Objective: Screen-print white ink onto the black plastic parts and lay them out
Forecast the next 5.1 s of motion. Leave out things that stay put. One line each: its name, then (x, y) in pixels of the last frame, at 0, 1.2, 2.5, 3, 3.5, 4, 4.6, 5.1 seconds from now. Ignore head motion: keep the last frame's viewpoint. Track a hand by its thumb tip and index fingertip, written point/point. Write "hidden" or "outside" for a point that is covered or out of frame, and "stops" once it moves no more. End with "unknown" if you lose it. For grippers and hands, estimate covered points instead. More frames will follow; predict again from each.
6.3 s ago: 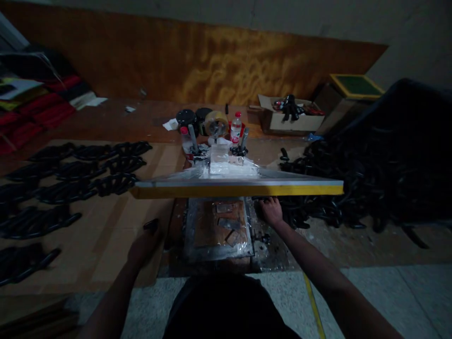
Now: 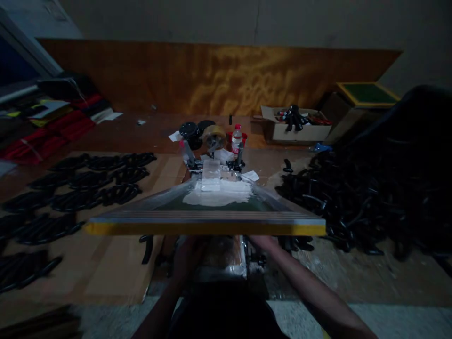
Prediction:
white wiping cloth: (250, 176) (250, 176) (250, 176) (238, 192) (224, 212) (208, 235) (219, 223) (235, 197)
black plastic handle: hidden (241, 221) (220, 236) (219, 234) (219, 233) (217, 223) (217, 229) hidden
left hand: (201, 244)/(201, 240) (165, 222)/(168, 220) unknown

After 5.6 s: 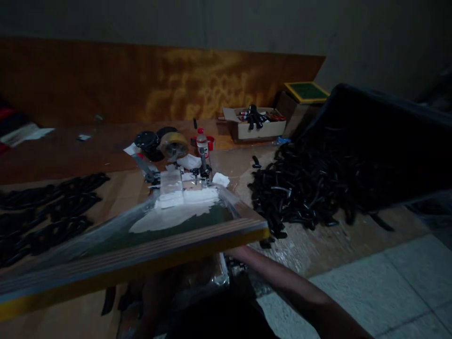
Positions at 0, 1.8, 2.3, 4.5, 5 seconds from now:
aluminium printing screen with yellow edge: (169, 226) (193, 252) (199, 247) (228, 189) (214, 183)
ink-stained squeegee: (171, 186) (171, 186) (180, 236) (168, 182) (168, 182)
black plastic handle: hidden hidden hidden (88, 296) (60, 325)
black plastic handle: hidden hidden hidden (252, 207) (189, 248)
left hand: (176, 266)/(175, 265) (122, 274)/(140, 261) (158, 272)/(159, 256) (103, 302)/(102, 297) (97, 244)/(122, 222)

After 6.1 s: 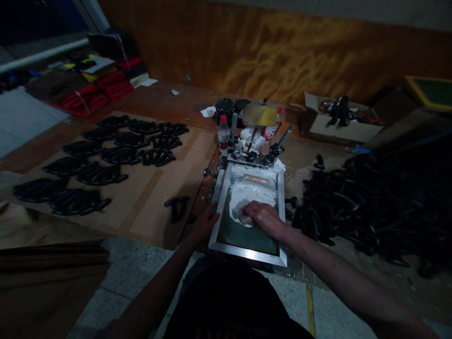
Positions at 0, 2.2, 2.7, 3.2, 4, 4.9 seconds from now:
aluminium printing screen with yellow edge: (250, 209) (284, 176) stops
white wiping cloth: (278, 166) (278, 166) (281, 163) (270, 179) (244, 220) (283, 165)
ink-stained squeegee: (244, 213) (256, 150) stops

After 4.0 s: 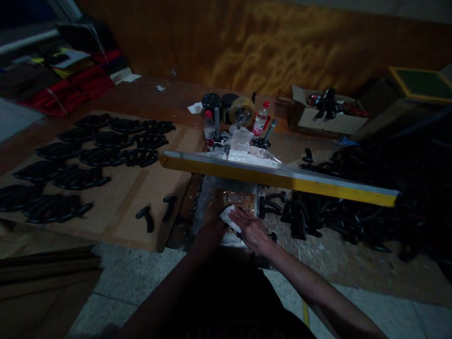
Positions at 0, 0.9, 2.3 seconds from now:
aluminium printing screen with yellow edge: (261, 171) (261, 171) (241, 209)
white wiping cloth: (230, 218) (270, 160) hidden
left hand: (225, 230)/(227, 220) (245, 227)/(248, 216) (197, 203)/(202, 200)
right hand: (241, 230)/(226, 217) (288, 178)/(286, 175) (277, 185)/(274, 189)

